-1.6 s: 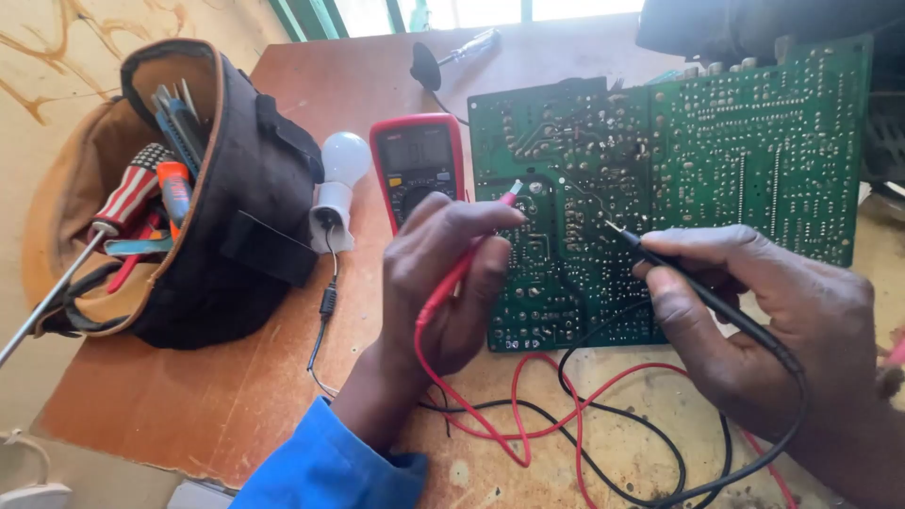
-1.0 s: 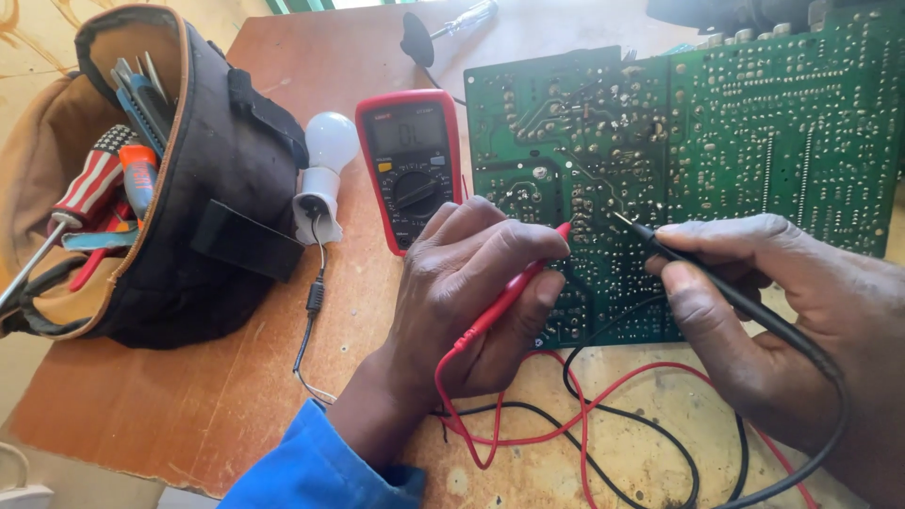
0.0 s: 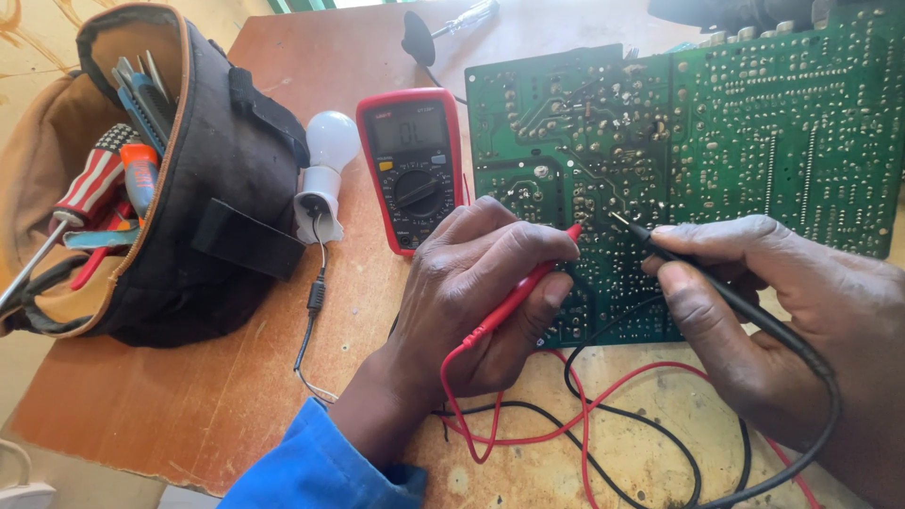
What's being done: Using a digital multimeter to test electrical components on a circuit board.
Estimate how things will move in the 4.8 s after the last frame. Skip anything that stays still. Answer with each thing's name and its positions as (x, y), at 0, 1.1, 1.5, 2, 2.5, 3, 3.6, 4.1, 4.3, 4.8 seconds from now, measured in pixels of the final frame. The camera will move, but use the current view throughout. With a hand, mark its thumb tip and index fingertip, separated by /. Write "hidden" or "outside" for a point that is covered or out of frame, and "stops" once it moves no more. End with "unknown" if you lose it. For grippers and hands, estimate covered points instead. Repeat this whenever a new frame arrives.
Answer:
right hand: (672, 266)/(653, 226) (672, 268)/(653, 232) (668, 270)/(656, 239) (666, 270)/(654, 245) (669, 271)/(657, 245) (666, 274)/(654, 249) (663, 271)/(652, 247) stops

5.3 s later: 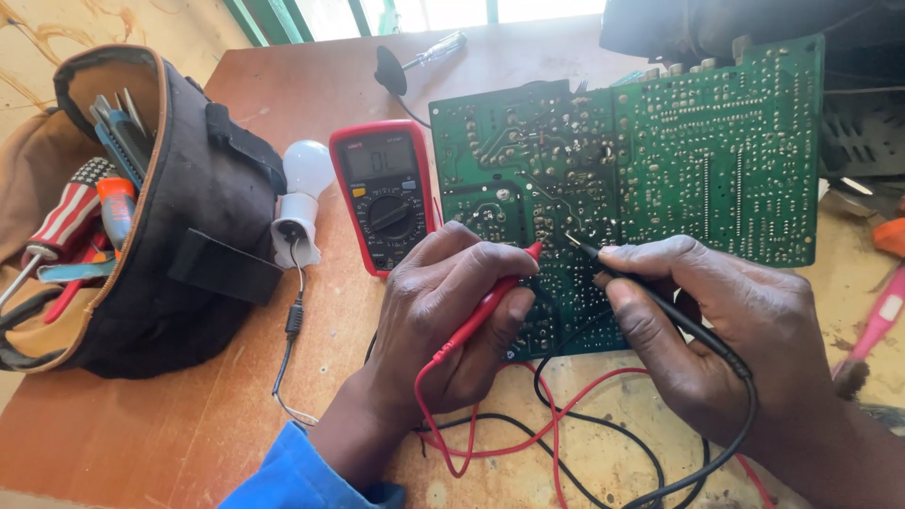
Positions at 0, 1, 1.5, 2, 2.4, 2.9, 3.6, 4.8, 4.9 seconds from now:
red multimeter probe: (491, 301) (487, 299) (484, 315) stops
black multimeter probe: (660, 303) (664, 300) (680, 318) (678, 316) (676, 315) (674, 317) stops
left hand: (524, 294)/(535, 273) (521, 287)/(529, 273) (517, 302)/(526, 291) (521, 299)/(529, 288) (521, 298)/(529, 288) (522, 297)/(527, 288) (521, 300)/(523, 297) stops
right hand: (615, 287)/(600, 263) (617, 283)/(606, 262) (629, 297)/(614, 276) (626, 295)/(612, 278) (626, 295)/(612, 282) (625, 298)/(611, 282) stops

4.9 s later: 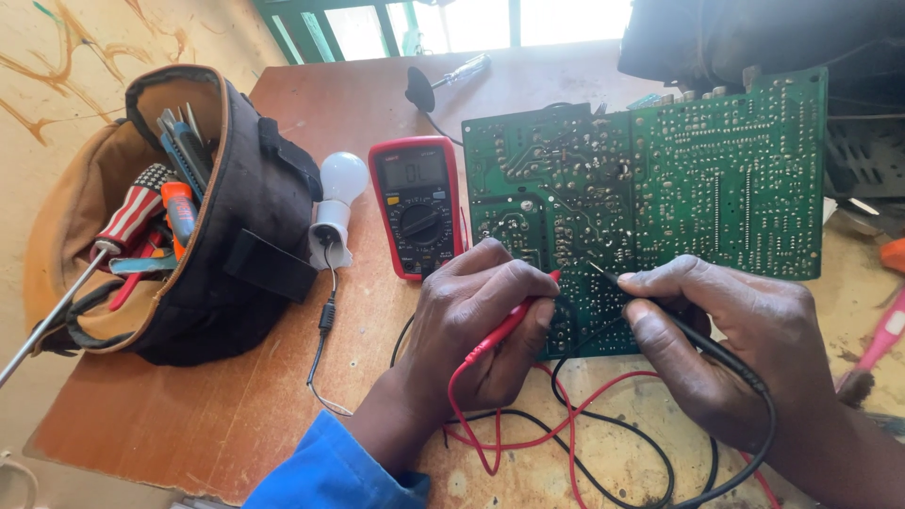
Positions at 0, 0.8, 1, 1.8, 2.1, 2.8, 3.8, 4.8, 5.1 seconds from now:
left hand: (547, 302)/(550, 299) (552, 305)/(556, 300) (554, 305)/(557, 299) (555, 305)/(558, 304) (555, 304)/(558, 301) (557, 302)/(560, 291) (555, 298)/(558, 282) stops
right hand: (638, 305)/(622, 293) (636, 304)/(623, 290) (636, 306)/(623, 294) (638, 306)/(623, 290) (635, 307)/(621, 287) (640, 298)/(625, 278) (635, 292)/(626, 269) stops

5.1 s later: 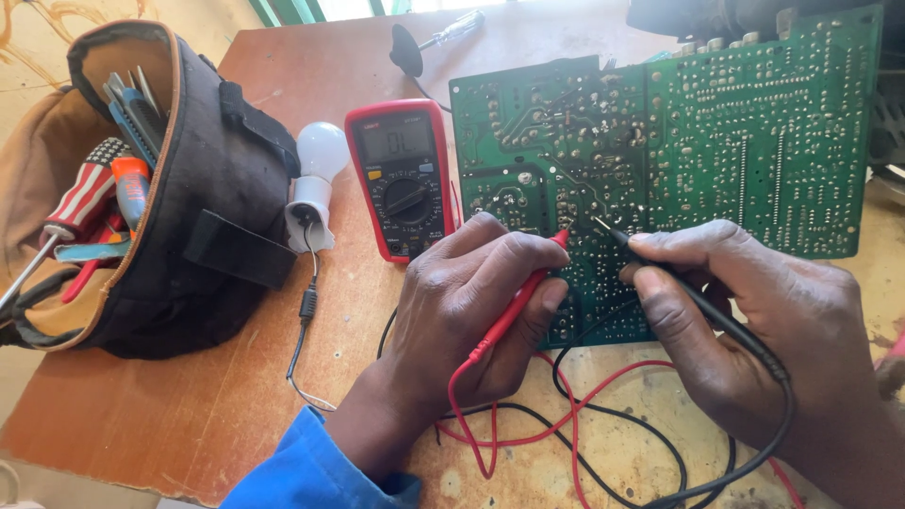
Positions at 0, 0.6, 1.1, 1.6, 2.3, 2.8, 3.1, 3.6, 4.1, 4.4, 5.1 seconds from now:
red multimeter probe: (522, 297) (520, 298) (521, 297) (521, 298) (519, 295) (521, 298) (521, 297) (520, 298) (464, 257) (415, 215) (400, 212)
black multimeter probe: (693, 296) (690, 298) (690, 298) (688, 297) (684, 298) (686, 298) (687, 297) (684, 297) (774, 236) outside outside
circuit board: (651, 182) (651, 182) (651, 182) (651, 182) (651, 182) (651, 182) (651, 182) (651, 182) (651, 182) (654, 199) (679, 159)
left hand: (559, 283)/(557, 261) (559, 281)/(561, 259) (558, 280)/(557, 262) (557, 281)/(559, 261) (559, 280)/(561, 265) (563, 281)/(561, 269) (563, 282)/(564, 266) (561, 283)/(562, 267) (497, 251)/(505, 229) (464, 199)/(438, 171) (477, 206)/(427, 172)
right hand: (642, 274)/(631, 252) (642, 278)/(630, 253) (642, 278)/(630, 253) (639, 278)/(629, 254) (639, 278)/(628, 257) (641, 277)/(630, 256) (640, 279)/(629, 258) (640, 279)/(630, 257) (717, 207)/(695, 180) outside/(900, 31) outside

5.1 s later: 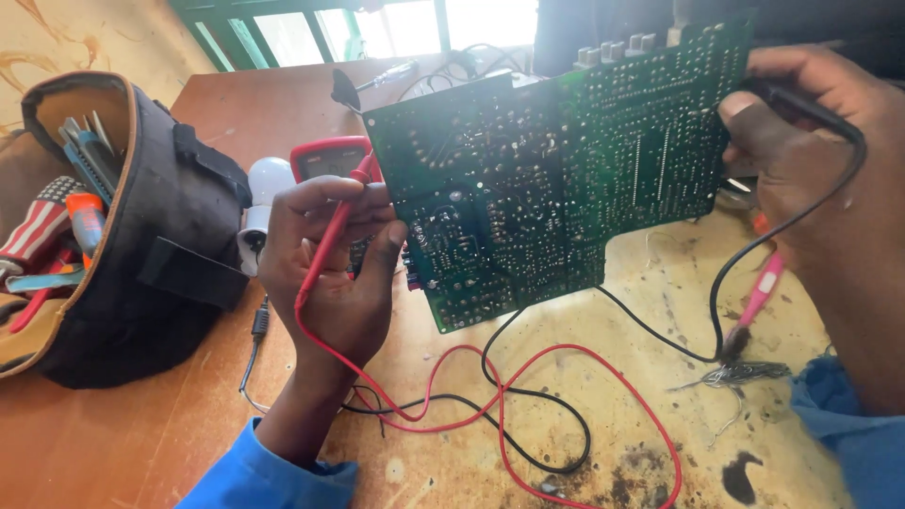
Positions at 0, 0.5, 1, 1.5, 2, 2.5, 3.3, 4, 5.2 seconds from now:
red multimeter probe: (335, 226) (340, 251) (366, 302) (397, 337) (426, 379) (336, 375) (330, 293) (446, 306) (451, 330)
black multimeter probe: (799, 102) (820, 110) (866, 121) (811, 170) (750, 218) (660, 211) (675, 170) (778, 171) (600, 137)
circuit board: (563, 177) (567, 158) (575, 174) (575, 226) (568, 269) (547, 271) (556, 273) (559, 292) (526, 305)
left hand: (402, 220)/(356, 193) (391, 229)/(353, 220) (410, 265)/(381, 273) (434, 289)/(418, 310) (444, 383)/(440, 381) (386, 349)/(354, 340) (377, 263)/(340, 251) (494, 286)/(487, 270) (492, 315)/(492, 297)
right hand: (728, 95)/(727, 77) (740, 108)/(761, 80) (744, 153)/(766, 124) (737, 220)/(739, 188) (728, 251)/(702, 236) (599, 251)/(592, 236) (610, 200)/(603, 206) (700, 203)/(695, 215) (562, 169)/(569, 172)

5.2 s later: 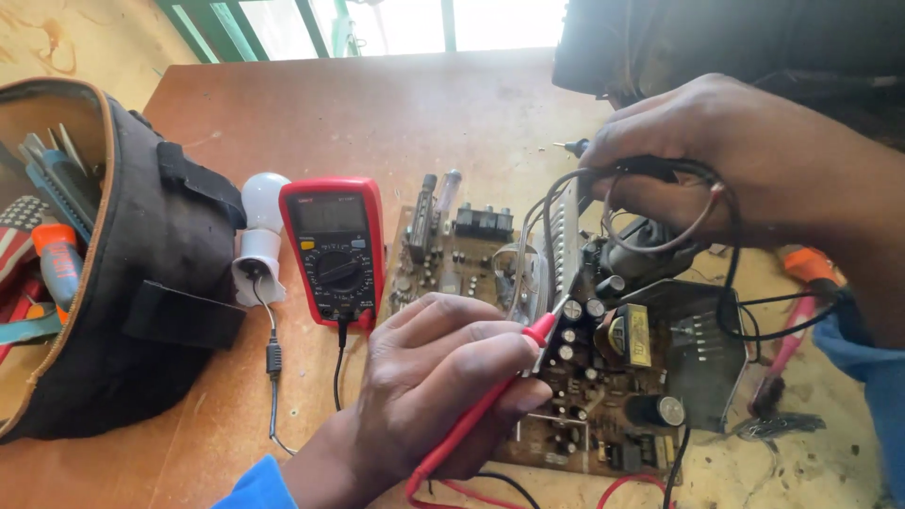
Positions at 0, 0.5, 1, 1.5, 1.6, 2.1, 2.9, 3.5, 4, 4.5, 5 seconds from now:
red multimeter probe: (488, 399) (503, 395) (513, 379) (534, 422) (550, 426) (590, 403) (606, 410) (626, 393) (626, 389) hidden hidden
black multimeter probe: (636, 163) (657, 158) (655, 161) (780, 133) (808, 126) (701, 297) (655, 303) (644, 306) (653, 300) (657, 287) (656, 281)
circuit board: (549, 339) (558, 332) (568, 336) (579, 331) stops
left hand: (538, 387)/(531, 356) (550, 386)/(548, 354) (556, 371)/(553, 342) (599, 420)/(587, 374) (601, 415)/(601, 380) (643, 388)/(635, 371) (637, 385)/(636, 373) (642, 399)/(634, 383) (641, 399)/(631, 383) (641, 387)/(631, 379) (636, 390)/(629, 378)
right hand: (594, 195)/(598, 196) (609, 184)/(614, 191) (618, 191)/(618, 196) (857, 43)/(758, 53) (879, 113)/(795, 113) (658, 333)/(643, 326) (626, 328)/(643, 338) (616, 327)/(657, 346) (617, 325)/(641, 351) (615, 314)/(647, 332) (614, 309)/(648, 329)

